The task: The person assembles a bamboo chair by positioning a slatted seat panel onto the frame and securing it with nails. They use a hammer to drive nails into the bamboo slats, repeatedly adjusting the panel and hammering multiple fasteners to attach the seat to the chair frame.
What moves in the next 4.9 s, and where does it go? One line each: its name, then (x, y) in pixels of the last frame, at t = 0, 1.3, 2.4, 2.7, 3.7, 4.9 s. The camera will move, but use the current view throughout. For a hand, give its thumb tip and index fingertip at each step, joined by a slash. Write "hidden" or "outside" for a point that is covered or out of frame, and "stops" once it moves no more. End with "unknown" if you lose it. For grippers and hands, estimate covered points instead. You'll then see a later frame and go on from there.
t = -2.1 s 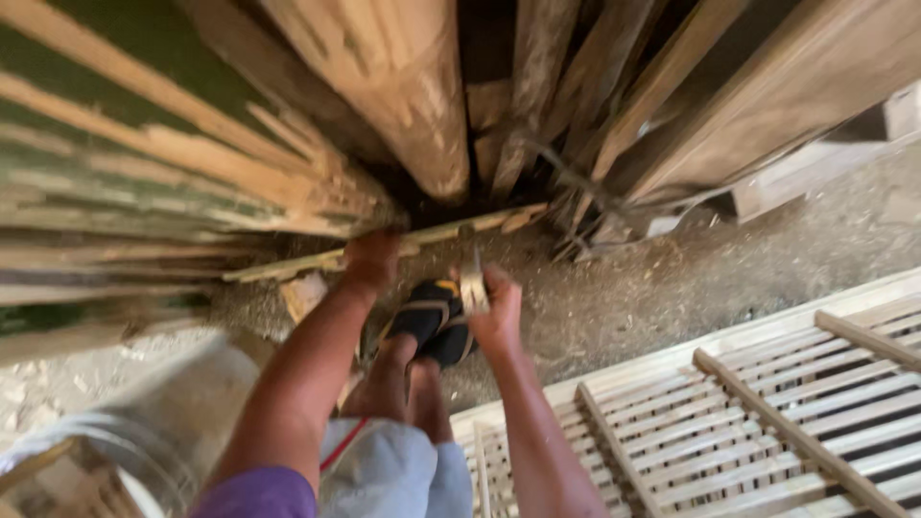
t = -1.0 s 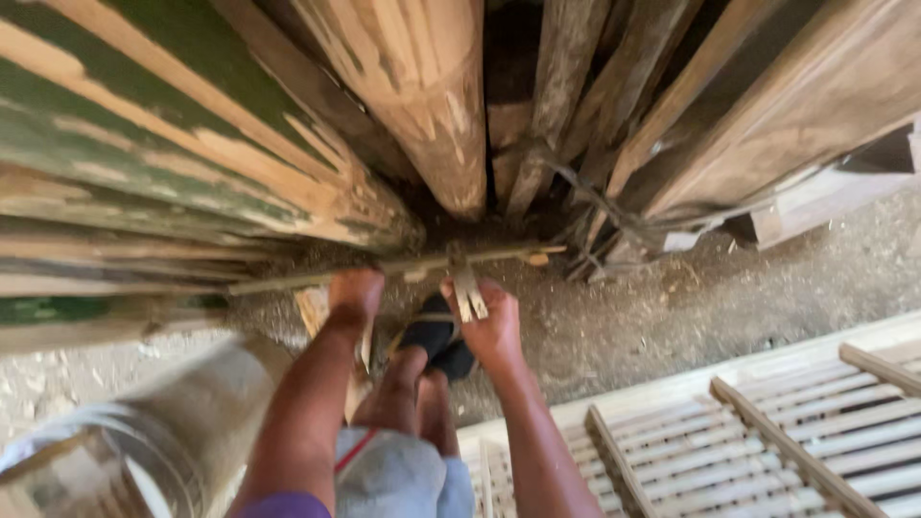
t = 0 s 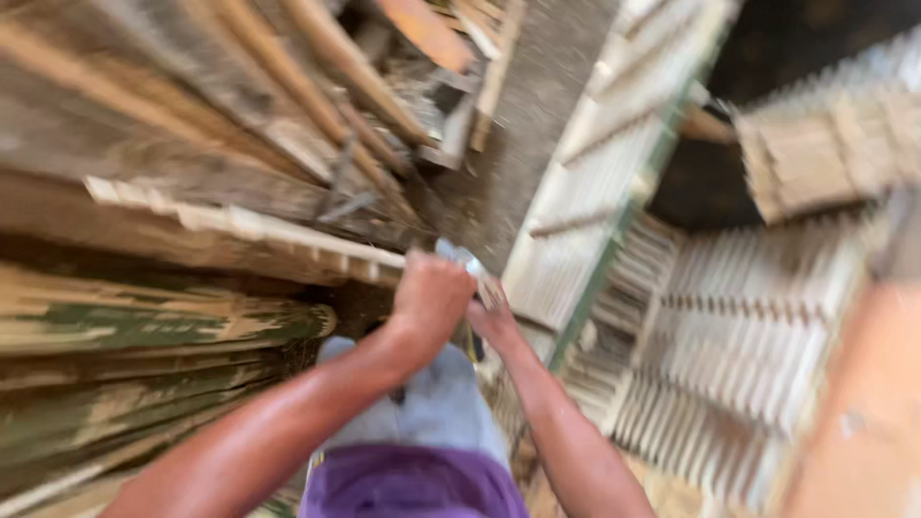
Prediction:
claw hammer with yellow and black handle: (481, 288) (664, 381) (624, 315) (632, 327) (576, 298) (575, 291)
slatted bamboo panel with green edge slat: (273, 233) (704, 335) (686, 295) (690, 292) (696, 294) (706, 292)
left hand: (452, 291)/(452, 296) (698, 256)/(686, 246) (619, 216)/(607, 204) (622, 217)/(606, 204) (589, 184)/(616, 189) (593, 186)/(616, 191)
right hand: (457, 294)/(457, 288) (714, 386)/(713, 377) (653, 329)/(656, 339) (656, 340)/(659, 350) (610, 289)/(599, 301) (605, 278)/(595, 300)

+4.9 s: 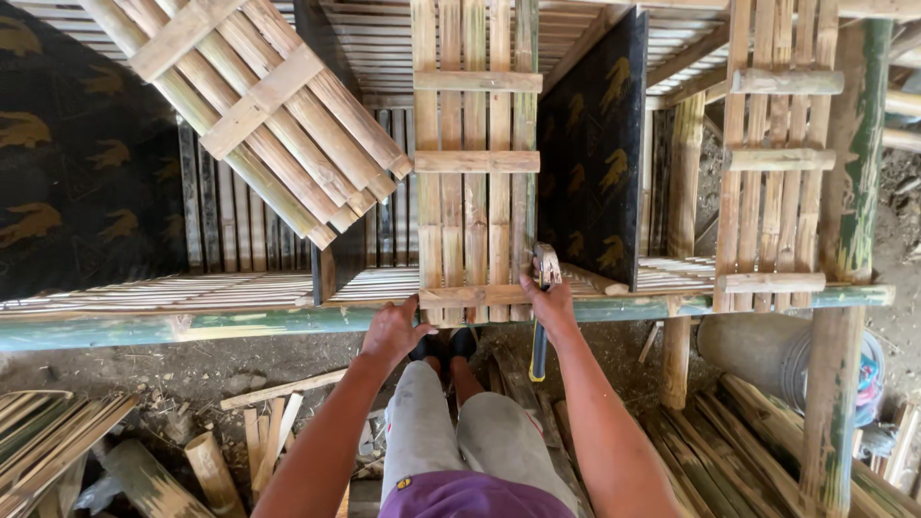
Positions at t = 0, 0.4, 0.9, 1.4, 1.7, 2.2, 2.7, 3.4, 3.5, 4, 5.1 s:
claw hammer with yellow and black handle: (544, 299) (540, 299) (540, 299) (540, 299) (556, 301) (489, 307) (555, 276) (581, 96) (569, 15) outside outside
left hand: (431, 330)/(417, 297) (428, 328)/(416, 293) (429, 328)/(415, 292) (428, 329)/(414, 295) (411, 289)/(406, 281) (442, 278)/(480, 260) (486, 259)/(491, 247) (463, 37)/(462, 34) outside outside (461, 0)/outside
right hand: (519, 277)/(533, 262) (519, 276)/(533, 261) (520, 276)/(532, 261) (519, 278)/(530, 261) (533, 276)/(535, 269) (465, 314)/(475, 299) (501, 253)/(506, 255) (555, 88)/(568, 61) (547, 42)/(554, 31) (530, 39)/(534, 48) (526, 31)/(535, 42)

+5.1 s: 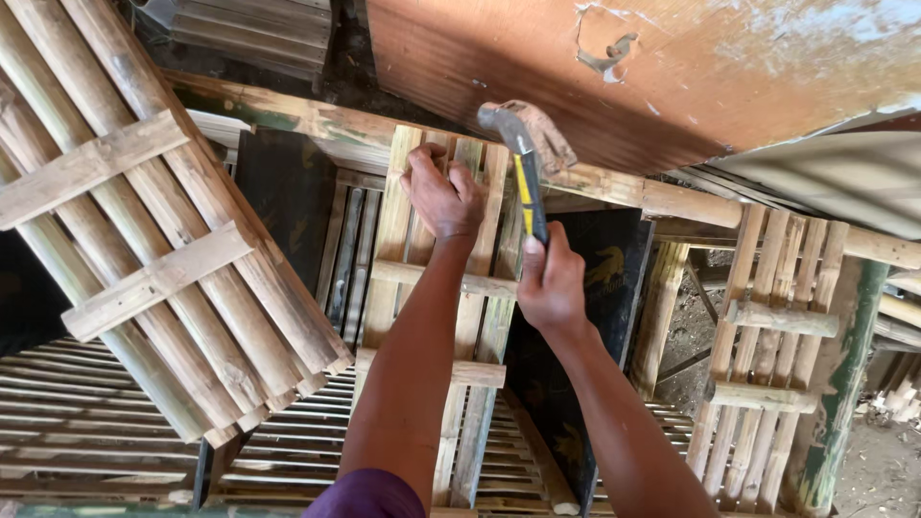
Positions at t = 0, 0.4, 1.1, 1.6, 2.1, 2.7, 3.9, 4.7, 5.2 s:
claw hammer with yellow and black handle: (528, 187) (576, 281) outside outside outside outside outside outside outside
left hand: (456, 166)/(438, 150) (431, 154)/(436, 148) outside/(488, 502) outside outside outside/(376, 508) (408, 498)/(409, 495) (402, 500)/(404, 483) (408, 500)/(403, 483)
right hand: (521, 227)/(530, 235) (536, 336)/(535, 338) outside outside outside outside outside outside outside

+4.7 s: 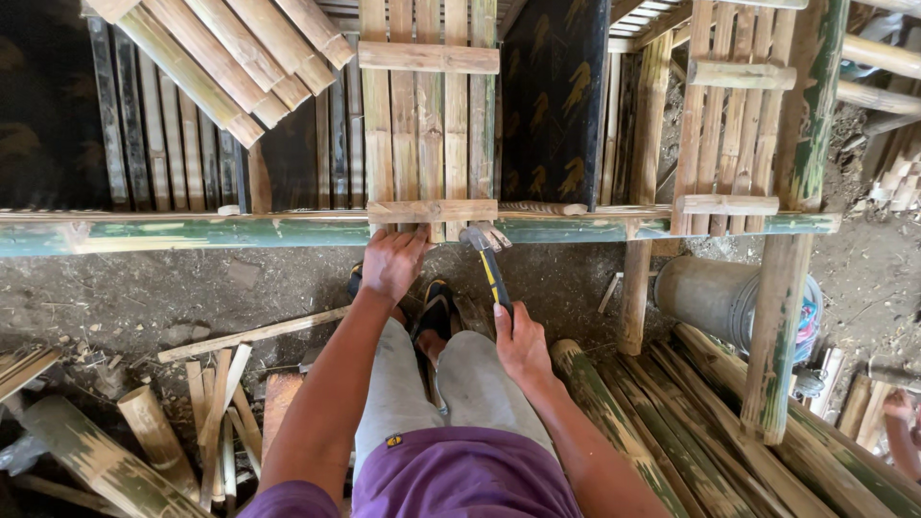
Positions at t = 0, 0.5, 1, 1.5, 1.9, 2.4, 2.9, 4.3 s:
claw hammer with yellow and black handle: (492, 268) (494, 269) (477, 266) (504, 272) (491, 269) (343, 59) outside (414, 61)
slatted bamboo panel with three crossbars: (223, 36) (223, 36) (223, 36) (223, 36) (223, 36) outside outside (411, 11)
left hand: (426, 243)/(425, 224) (432, 242)/(425, 227) (424, 239)/(428, 224) (428, 239)/(425, 225) (423, 240)/(421, 232) (214, 100)/(219, 111) outside outside
right hand: (498, 308)/(505, 314) (499, 302)/(506, 308) (483, 304)/(493, 312) (499, 309)/(500, 314) (487, 305)/(492, 309) (326, 92)/(340, 75) (291, 14)/(318, 23) (360, 87)/(400, 81)

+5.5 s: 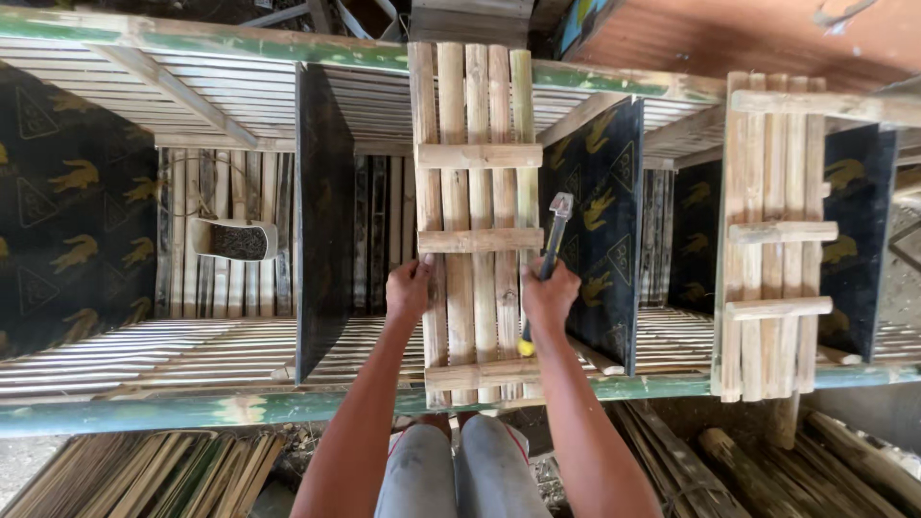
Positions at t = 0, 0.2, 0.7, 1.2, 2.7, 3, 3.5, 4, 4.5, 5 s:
claw hammer with yellow and black handle: (550, 256) (546, 299) (539, 303) (544, 350) (543, 333) (543, 333) (542, 332) (539, 332) (563, 350) (573, 411)
slatted bamboo panel with three crossbars: (478, 230) (477, 229) (470, 225) (474, 223) (474, 201) (475, 203) (474, 200) (474, 200) (476, 213) (493, 231)
left hand: (431, 259)/(428, 274) (438, 305)/(423, 320) (429, 308)/(422, 325) (433, 401)/(411, 348) (426, 376)/(412, 342) (428, 381)/(414, 350) (428, 374)/(412, 347) (428, 376)/(411, 344) (433, 367)/(422, 342) (526, 406)/(548, 367)
right hand: (527, 267)/(545, 260) (522, 306)/(531, 303) (517, 308)/(520, 312) (522, 361)/(531, 359) (521, 346)/(530, 335) (521, 347)/(532, 337) (520, 345)/(531, 338) (518, 345)/(531, 338) (537, 357)/(550, 348) (558, 441)/(566, 423)

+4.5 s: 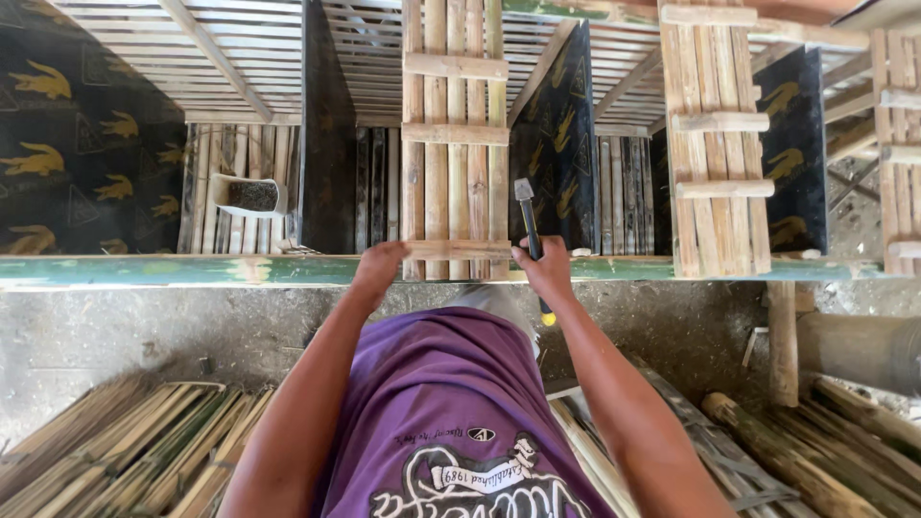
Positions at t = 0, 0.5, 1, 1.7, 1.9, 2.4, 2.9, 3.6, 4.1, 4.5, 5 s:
claw hammer with yellow and black handle: (534, 242) (520, 214) (532, 143) (530, 37) outside (502, 7) outside (511, 23) (501, 30) (544, 58) (509, 163)
left hand: (418, 262)/(410, 248) (484, 220)/(503, 197) (497, 179)/(499, 168) (460, 25)/(465, 32) (453, 9)/(455, 11) (460, 10)/(459, 10) (462, 6)/outside (447, 17)/(444, 7) (449, 17)/(445, 8) (425, 9)/outside (463, 158)/(483, 151)
right hand: (510, 248)/(523, 244) (508, 237)/(517, 230) (511, 165)/(514, 180) (521, 53)/(525, 37) (520, 31)/(522, 39) (513, 43)/(520, 55) (543, 39)/(539, 55) (522, 57)/(519, 69) (515, 53)/(519, 68) (518, 88)/(524, 95) (470, 179)/(472, 179)

